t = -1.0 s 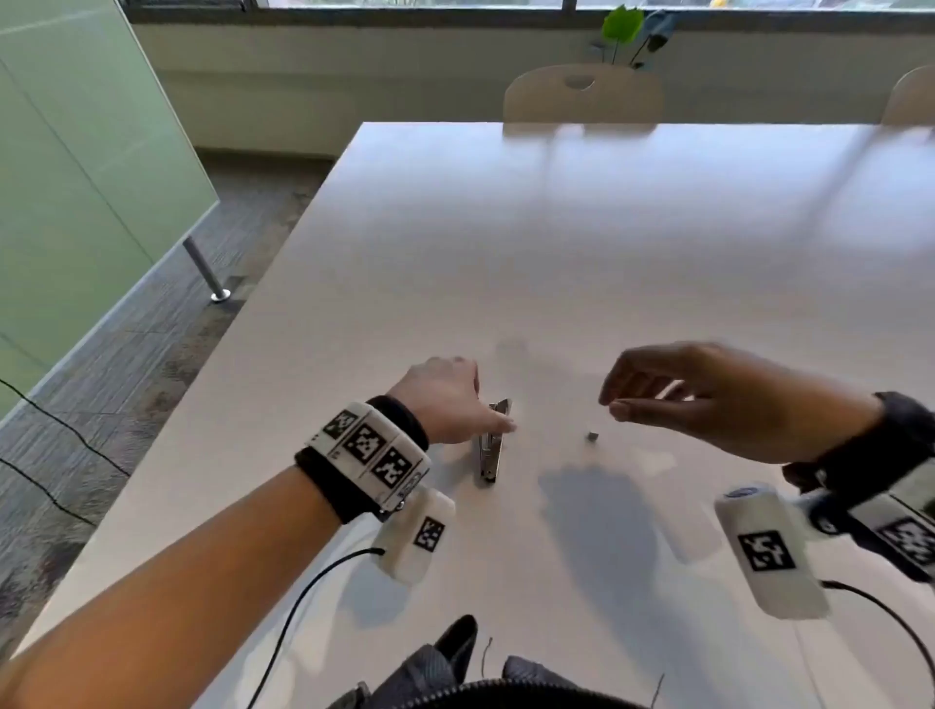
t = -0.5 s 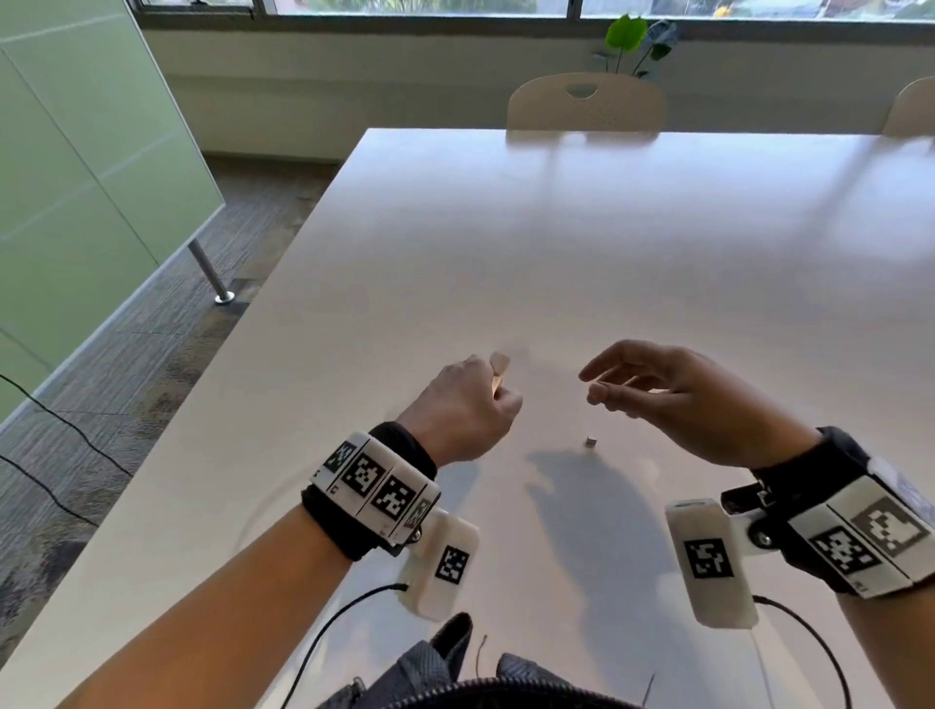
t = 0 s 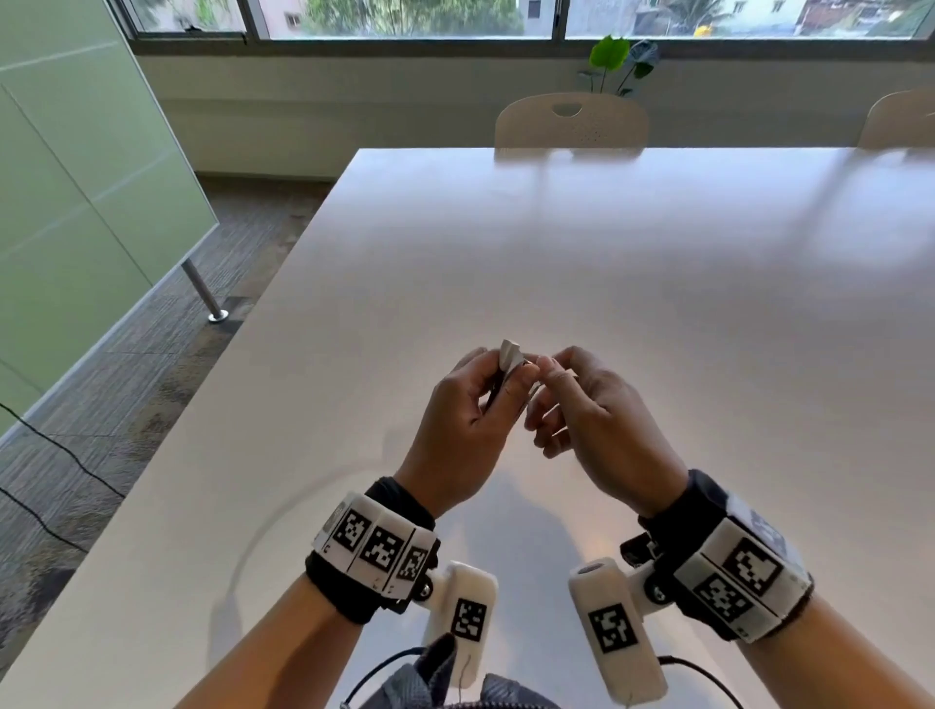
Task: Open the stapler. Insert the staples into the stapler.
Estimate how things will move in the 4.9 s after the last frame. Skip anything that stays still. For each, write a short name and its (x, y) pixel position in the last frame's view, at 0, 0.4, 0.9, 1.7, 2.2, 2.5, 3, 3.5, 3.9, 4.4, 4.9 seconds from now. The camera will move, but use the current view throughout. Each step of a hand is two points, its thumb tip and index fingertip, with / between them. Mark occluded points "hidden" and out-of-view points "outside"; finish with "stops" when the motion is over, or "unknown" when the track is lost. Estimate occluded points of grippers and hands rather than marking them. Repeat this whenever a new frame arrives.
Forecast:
small metal stapler: (505, 370) (506, 362) (491, 359) (507, 420) (466, 455) (469, 464) (460, 470) (447, 478) (448, 483) (467, 505) (473, 506)
short strip of staples: (580, 457) (580, 457) (580, 457) (580, 457) (580, 457) (580, 457) (580, 457) (580, 457) (544, 444) (481, 419) (482, 427)
left hand: (526, 362)/(535, 373) (500, 357)/(503, 379) (483, 357)/(485, 370) (483, 418)/(528, 427) (461, 389)/(490, 416) (468, 397)/(487, 429) (461, 402)/(479, 429) (447, 413)/(463, 438) (444, 385)/(474, 434) (462, 388)/(509, 444) (461, 384)/(509, 443)
right hand: (541, 358)/(533, 387) (542, 347)/(528, 374) (527, 338)/(515, 368) (552, 317)/(554, 345) (495, 368)/(472, 361) (499, 373)/(477, 375) (485, 445)/(468, 435) (589, 442)/(567, 424) (584, 457)/(571, 459) (490, 416)/(478, 410) (495, 414)/(479, 410)

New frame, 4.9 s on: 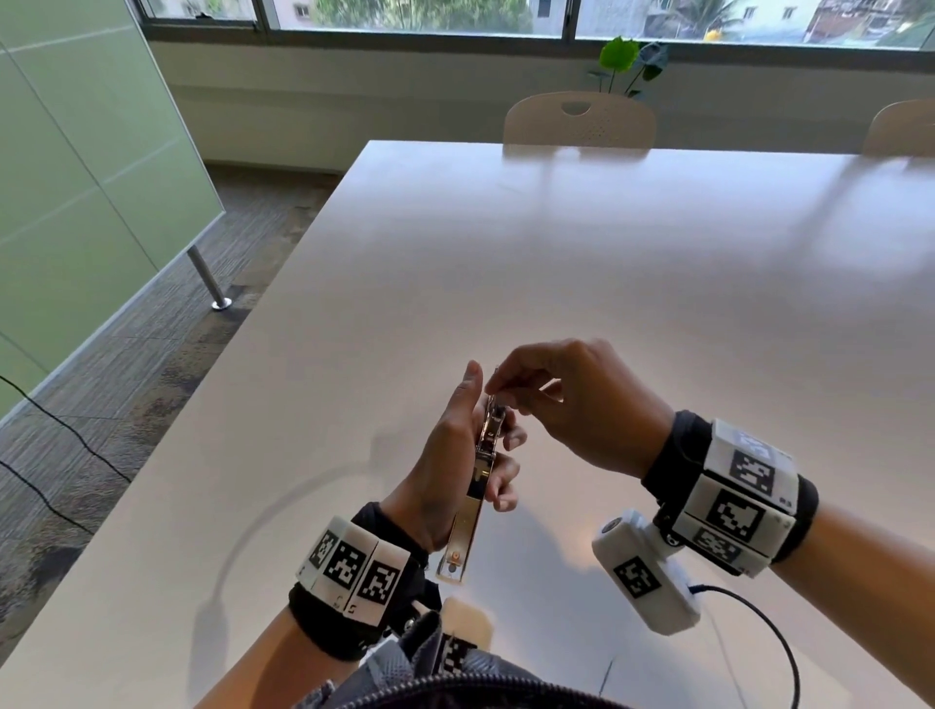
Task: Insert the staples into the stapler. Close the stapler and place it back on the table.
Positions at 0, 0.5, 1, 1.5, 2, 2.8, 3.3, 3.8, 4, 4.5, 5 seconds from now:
small metal stapler: (479, 475) (480, 474) (481, 467) (486, 473) (474, 450) (484, 441) (463, 409) (506, 372) (509, 379) (511, 395) (500, 384)
left hand: (471, 360)/(515, 418) (476, 358)/(525, 411) (476, 358)/(520, 420) (491, 366)/(531, 436) (494, 370)/(503, 421) (497, 354)/(512, 398) (441, 346)/(469, 368) (492, 319)/(542, 361) (526, 349)/(541, 369) (527, 375)/(537, 406) (517, 380)/(504, 416)
right hand: (503, 390)/(487, 386) (501, 395)/(489, 390) (499, 404)/(487, 397) (505, 412)/(494, 417) (533, 382)/(514, 390) (547, 369)/(531, 378) (479, 495)/(459, 444) (527, 320)/(533, 324) (530, 313)/(526, 317) (520, 340)/(505, 368) (518, 344)/(504, 357)

